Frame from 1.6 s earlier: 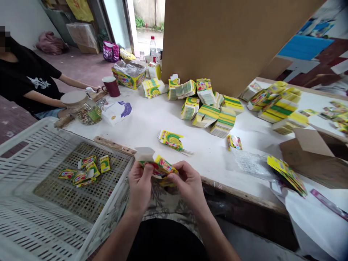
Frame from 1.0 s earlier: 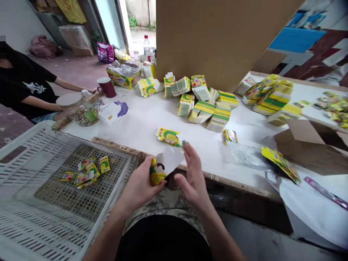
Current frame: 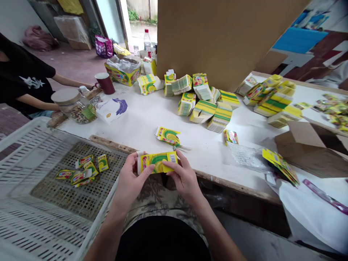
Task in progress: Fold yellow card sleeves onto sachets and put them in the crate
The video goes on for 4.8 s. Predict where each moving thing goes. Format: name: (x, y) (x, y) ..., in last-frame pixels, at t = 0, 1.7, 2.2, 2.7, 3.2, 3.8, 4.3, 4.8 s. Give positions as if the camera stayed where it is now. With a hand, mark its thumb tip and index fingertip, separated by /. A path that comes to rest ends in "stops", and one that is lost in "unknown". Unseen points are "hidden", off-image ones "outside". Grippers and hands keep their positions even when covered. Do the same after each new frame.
yellow card sleeve: (158, 162) (95, 163) (91, 173) (88, 183) stops
yellow card sleeve: (169, 136) (169, 136) (170, 134) (135, 159) (152, 171) (160, 172) (154, 162) (148, 167)
left hand: (154, 165)/(145, 153) (91, 161)/(85, 159) (129, 159)/(124, 148) (119, 157)/(138, 150) (157, 186)/(150, 152) (161, 184)/(159, 162) (151, 169)/(141, 153) (148, 162)/(139, 153)
right hand: (170, 170)/(162, 162) (167, 145)/(169, 138) (175, 142)/(179, 140) (141, 177)/(147, 166) (167, 174)/(160, 171) (161, 174)/(159, 152) (166, 169)/(162, 153) (164, 176)/(153, 167)

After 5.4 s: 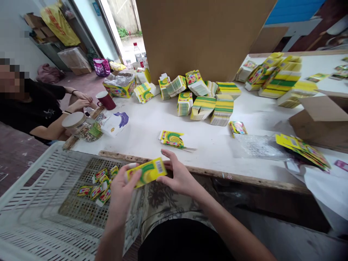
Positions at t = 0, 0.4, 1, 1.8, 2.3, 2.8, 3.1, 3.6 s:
yellow card sleeve: (146, 173) (117, 204) stops
yellow card sleeve: (172, 138) (172, 139) (137, 169) (158, 171) (161, 178) (153, 170) (155, 170) (160, 171)
left hand: (136, 168)/(132, 165) (104, 191)/(97, 191) (126, 169)/(144, 160) (164, 184)/(155, 162) (165, 190)/(165, 168) (156, 176)/(143, 163) (148, 170)/(138, 167) (150, 171)/(142, 164)
right hand: (162, 171)/(164, 151) (180, 146)/(181, 141) (149, 190)/(155, 181) (166, 181)/(168, 154) (163, 180)/(160, 155) (169, 172)/(161, 155) (165, 174)/(157, 164) (167, 175)/(164, 167)

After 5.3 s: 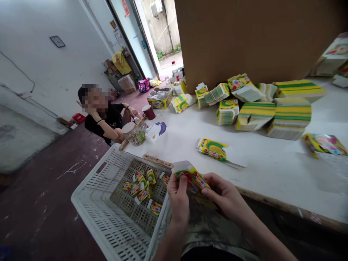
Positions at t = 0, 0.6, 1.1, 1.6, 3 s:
yellow card sleeve: (190, 178) (200, 182) (201, 186) (202, 189) (206, 183)
left hand: (185, 176)/(186, 172) (212, 204)/(195, 173) unknown
right hand: (198, 188)/(197, 184) (213, 191)/(214, 166) unknown

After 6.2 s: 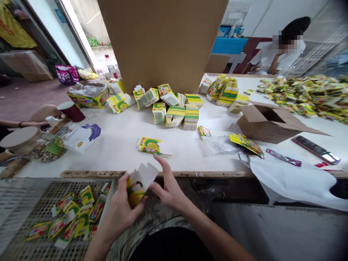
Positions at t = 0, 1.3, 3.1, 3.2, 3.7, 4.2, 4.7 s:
yellow card sleeve: (139, 187) (134, 182) hidden (76, 226) stops
yellow card sleeve: (149, 145) (149, 145) (148, 145) (147, 142) (115, 185) (134, 173) (140, 174)
left hand: (147, 196)/(136, 173) (131, 180)/(124, 173) (108, 183)/(98, 178) (126, 179)/(120, 171) (102, 184)/(119, 177) (126, 177)/(127, 171) (149, 182)/(136, 163)
right hand: (147, 187)/(152, 159) (147, 189)/(144, 165) (159, 151)/(157, 146) (160, 151)/(158, 146) (127, 214)/(136, 195) (150, 176)/(150, 175) (156, 169)/(160, 149)

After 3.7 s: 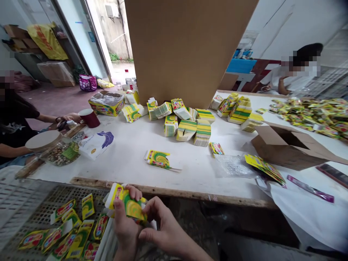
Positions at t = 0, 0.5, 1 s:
yellow card sleeve: (128, 204) (147, 192) (152, 193)
left hand: (115, 201)/(129, 193) (138, 195)/(137, 187) (160, 202)/(147, 178)
right hand: (136, 240)/(145, 216) (161, 196)/(161, 195) (169, 190)/(174, 167)

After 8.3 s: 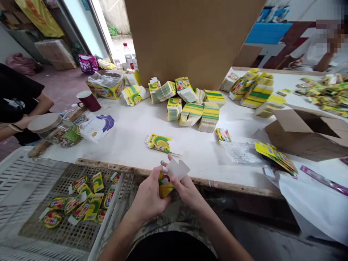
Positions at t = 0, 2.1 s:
left hand: (168, 192)/(165, 170) (101, 185)/(95, 181)
right hand: (168, 176)/(165, 157) (165, 152)/(166, 147)

